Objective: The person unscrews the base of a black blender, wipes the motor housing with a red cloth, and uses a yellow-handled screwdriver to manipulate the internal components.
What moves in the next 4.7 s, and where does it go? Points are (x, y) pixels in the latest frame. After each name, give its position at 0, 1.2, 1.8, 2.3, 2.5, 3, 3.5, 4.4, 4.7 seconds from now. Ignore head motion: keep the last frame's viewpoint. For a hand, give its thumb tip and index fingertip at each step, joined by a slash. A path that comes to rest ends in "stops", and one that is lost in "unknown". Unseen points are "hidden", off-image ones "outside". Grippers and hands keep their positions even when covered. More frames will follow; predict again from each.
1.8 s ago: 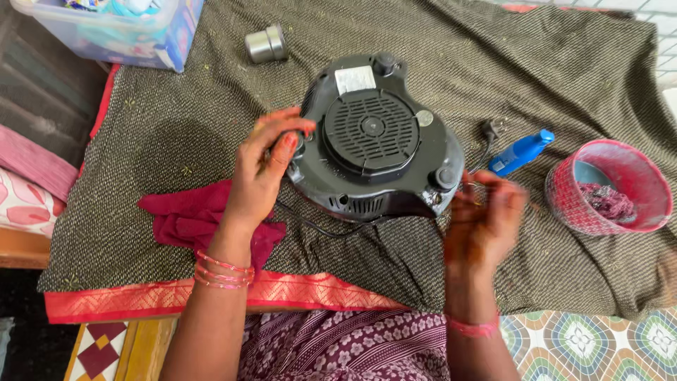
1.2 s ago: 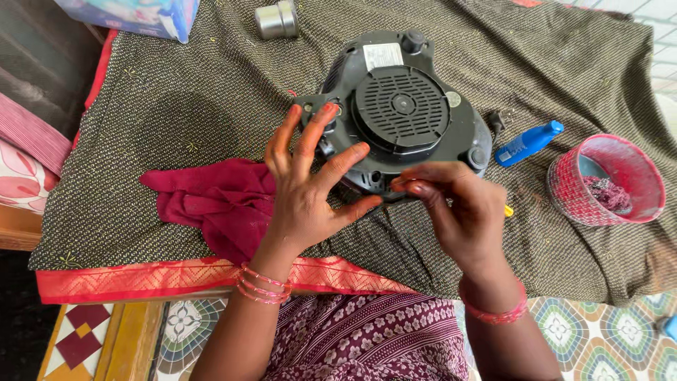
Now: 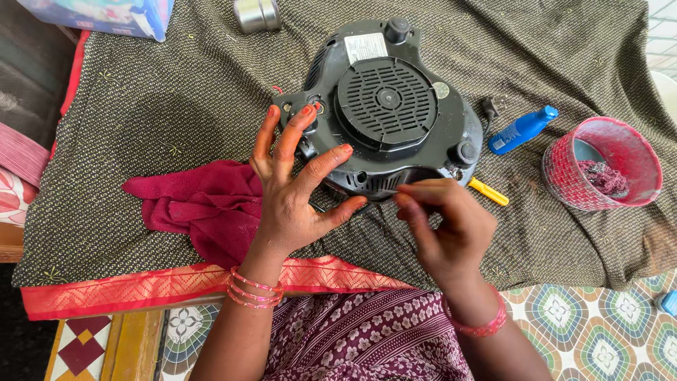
thin metal pin: (387, 192) (378, 182) (376, 185) (374, 186) (379, 187) (393, 190) hidden hidden hidden
right hand: (391, 203)/(397, 197) (378, 197)/(393, 193) (373, 194)/(387, 194) (371, 193)/(384, 196) (373, 199)/(383, 195) (406, 193)/(412, 191) (377, 177)/(380, 168) (366, 184)/(366, 169) (376, 187)/(364, 179)

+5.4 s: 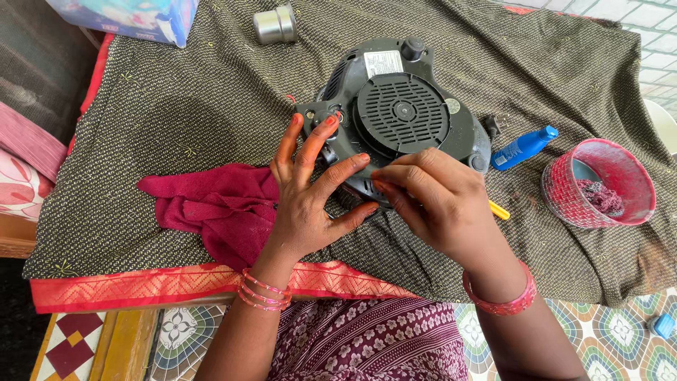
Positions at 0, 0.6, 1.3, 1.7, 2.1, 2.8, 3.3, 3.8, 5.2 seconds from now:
black blender base: (398, 121) (397, 121) (385, 124) (369, 122) (368, 135) (375, 146) (376, 144) (345, 135) (377, 131)
dark red cloth: (218, 208) (218, 208) (218, 208) (218, 208) (218, 208) (218, 208) (218, 208) (226, 204) (516, 77)
left hand: (377, 208)/(365, 161) (374, 205)/(363, 160) (372, 204)/(358, 159) (304, 169)/(261, 132) (282, 90)/(304, 63) (385, 226)/(375, 188) (387, 231)/(380, 192) (248, 208)/(228, 178) (366, 193)/(299, 143)
right hand: (379, 188)/(382, 173) (435, 183)/(436, 172) (499, 202)/(494, 207) (483, 95)/(475, 96) (484, 144)/(473, 138) (435, 229)/(446, 227) (481, 208)/(485, 207) (436, 191)/(436, 186) (509, 76)/(517, 48)

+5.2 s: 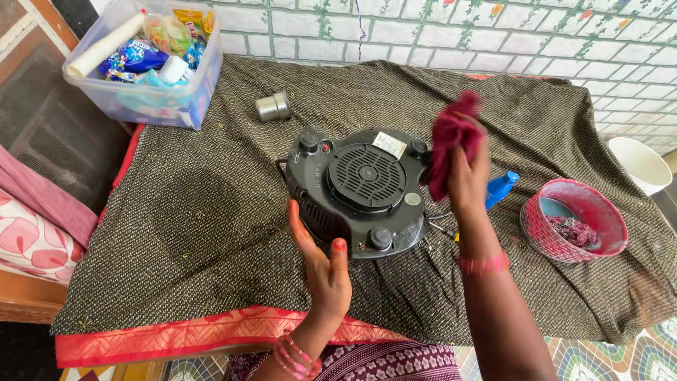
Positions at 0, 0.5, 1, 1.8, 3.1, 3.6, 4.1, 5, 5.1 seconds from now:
black blender base: (360, 190) (348, 206) (339, 239) (336, 238) (343, 229) (350, 232) (349, 242) (347, 231) (347, 230)
dark red cloth: (455, 143) (426, 220) (415, 247) (383, 283) stops
thin metal pin: hidden hidden hidden hidden hidden (488, 314) (368, 282) hidden hidden
left hand: (343, 238)/(292, 204) (250, 178)/(275, 140) (320, 202)/(296, 142) (320, 212)/(283, 156) (322, 207)/(278, 159) (325, 212)/(277, 164) (320, 222)/(272, 166) (324, 210)/(276, 158) (323, 212)/(277, 160)
right hand: (456, 141)/(459, 121) (451, 215)/(433, 191) (429, 262)/(432, 240) (436, 250)/(437, 245) (429, 290)/(417, 274) (486, 288)/(488, 285) (384, 284)/(381, 273) (367, 249)/(371, 242) (366, 250)/(370, 243)

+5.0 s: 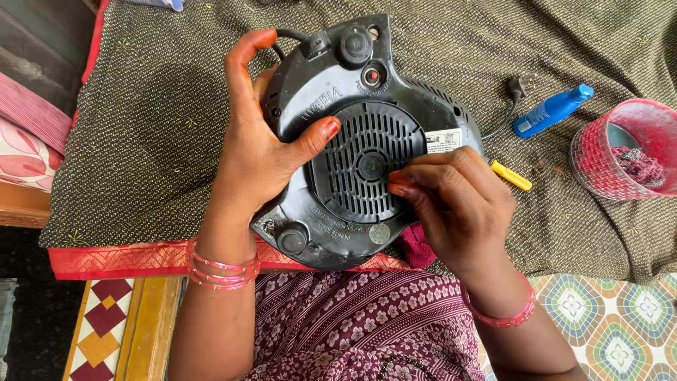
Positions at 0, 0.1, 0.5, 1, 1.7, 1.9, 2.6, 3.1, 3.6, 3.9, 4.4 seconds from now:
black blender base: (366, 150) (367, 150) (368, 151) (365, 154) (362, 158) (360, 143) (352, 108) (364, 133) (363, 130) (369, 131) (378, 140)
yellow-handled screwdriver: (504, 171) (504, 171) (504, 171) (504, 171) (504, 171) (504, 171) (504, 171) (504, 171) (504, 171) (505, 174) (673, 167)
thin metal pin: hidden hidden hidden hidden (415, 177) (421, 167) (373, 96) hidden hidden hidden hidden
left hand: (340, 124)/(265, 32) (339, 126)/(269, 36) (341, 127)/(267, 46) (338, 129)/(264, 47) (333, 137)/(263, 53) (331, 113)/(261, 33) (322, 70)/outside (333, 97)/(265, 23) (332, 96)/(267, 24) (336, 97)/(276, 25) (348, 107)/(285, 30)
right hand: (397, 183)/(405, 175) (395, 184)/(403, 176) (393, 189)/(398, 183) (389, 191)/(390, 184) (432, 176)/(433, 167) (441, 165)/(449, 158) (403, 92)/(411, 88) (448, 105)/(450, 106) (495, 166)/(495, 151) (512, 182)/(517, 167) (649, 172)/outside

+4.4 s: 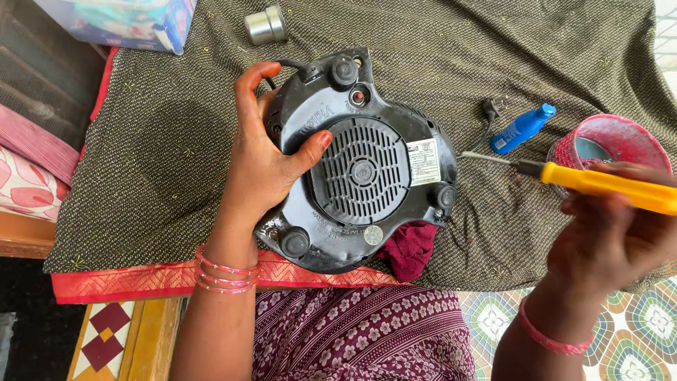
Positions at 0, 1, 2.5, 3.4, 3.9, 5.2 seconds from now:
black blender base: (358, 164) (357, 167) (351, 176) (349, 125) (368, 136) (347, 137)
dark red cloth: (408, 251) (408, 251) (408, 251) (389, 223) (537, 205) (382, 165)
yellow-handled screwdriver: (577, 179) hidden (428, 204) (488, 201) stops
left hand: (330, 136)/(272, 73) (338, 143)/(278, 76) (330, 152)/(267, 80) (322, 78)/(294, 27) (343, 108)/(299, 49) (281, 83)/(270, 53)
right hand: (598, 187)/(625, 177) (428, 159)/(490, 141) (445, 191)/(465, 181) (379, 254)/(388, 217) (568, 192)/(585, 185) (338, 217)/(330, 162)

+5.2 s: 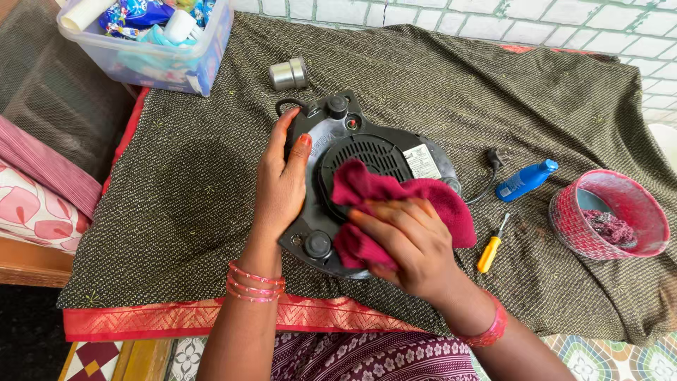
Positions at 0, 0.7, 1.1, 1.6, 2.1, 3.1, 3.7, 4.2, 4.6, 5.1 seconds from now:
black blender base: (365, 185) (366, 179) (365, 179) (367, 181) (356, 180) (376, 183) (363, 182) (371, 177) (360, 183) (379, 215)
dark red cloth: (397, 212) (435, 227) (379, 254) (430, 238) (373, 270) (382, 267) (368, 272) (409, 263) (436, 143) (452, 285)
left hand: (306, 137)/(298, 109) (310, 132)/(307, 106) (307, 133)/(304, 105) (310, 134)/(308, 107) (300, 130)/(300, 107) (327, 231)/(326, 212) (315, 232)/(316, 215) (329, 224)/(286, 193) (324, 235)/(266, 204) (315, 177)/(318, 138)
right hand: (360, 265)/(354, 212) (480, 238)/(454, 207) (367, 265)/(373, 239) (412, 249)/(424, 242) (364, 301)/(362, 286) (359, 279)/(389, 267) (355, 290)/(360, 268) (421, 263)/(425, 246) (471, 167)/(457, 148) (468, 278)/(459, 237)

